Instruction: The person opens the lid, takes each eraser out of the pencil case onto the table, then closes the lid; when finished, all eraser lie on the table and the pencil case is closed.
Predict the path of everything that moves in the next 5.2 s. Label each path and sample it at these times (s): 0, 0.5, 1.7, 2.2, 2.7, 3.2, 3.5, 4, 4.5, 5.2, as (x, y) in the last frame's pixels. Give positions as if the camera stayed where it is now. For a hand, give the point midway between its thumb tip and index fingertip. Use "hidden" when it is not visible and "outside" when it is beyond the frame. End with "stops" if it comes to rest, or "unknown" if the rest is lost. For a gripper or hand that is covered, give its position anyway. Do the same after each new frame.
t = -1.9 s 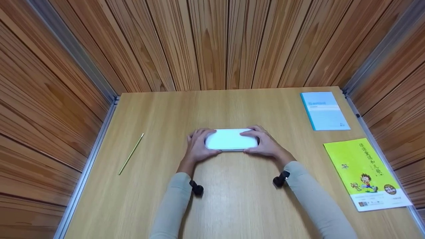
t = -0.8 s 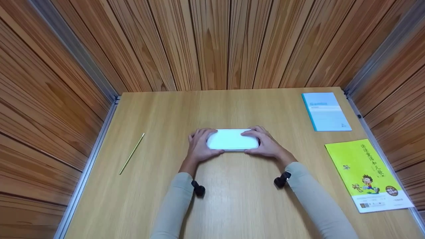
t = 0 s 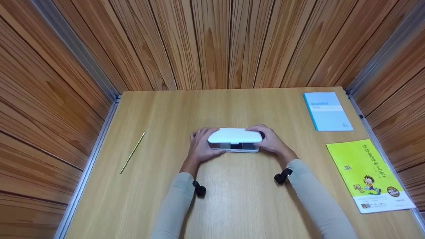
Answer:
left hand: (226, 140) (225, 140) (215, 137) (215, 137) stops
right hand: (251, 139) (249, 139) (250, 126) (249, 122) (250, 119) (250, 119) (254, 119) (261, 124) (259, 128) (249, 135)

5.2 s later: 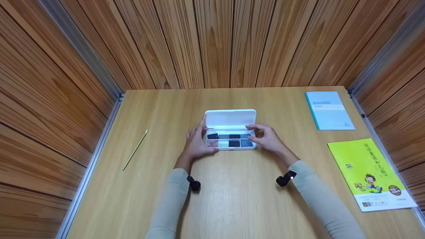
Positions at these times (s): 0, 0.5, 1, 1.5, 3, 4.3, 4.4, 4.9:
blue-gray eraser: (245, 136) (245, 136) (245, 136) (246, 135) (250, 131) (278, 121) (280, 121) (282, 123)
right hand: (250, 133) (247, 135) (245, 135) (244, 136) (250, 131) (278, 121) (280, 121) (284, 123)

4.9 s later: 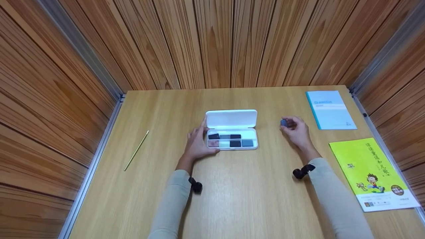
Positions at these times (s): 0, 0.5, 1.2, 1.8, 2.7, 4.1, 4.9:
right hand: (285, 122) (284, 122) (281, 123) (264, 129) (241, 133) (236, 137) (236, 138)

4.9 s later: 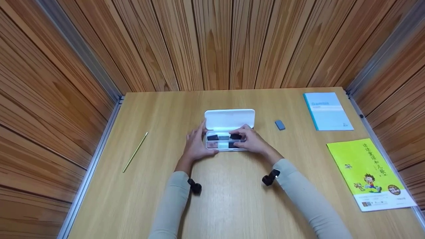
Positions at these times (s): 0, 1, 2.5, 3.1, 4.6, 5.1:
black eraser: (235, 137) (240, 134) (266, 125) (285, 121) (291, 125) (291, 125)
right hand: (234, 139) (241, 135) (267, 126) (285, 120) (292, 125) (291, 125)

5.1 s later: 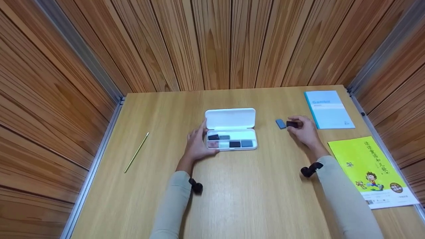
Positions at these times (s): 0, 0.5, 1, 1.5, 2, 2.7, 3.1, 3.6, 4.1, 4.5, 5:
right hand: (292, 124) (285, 126) (271, 130) (254, 132) (238, 134) (229, 135) (226, 136) (224, 138) (224, 138) (225, 139) (228, 136)

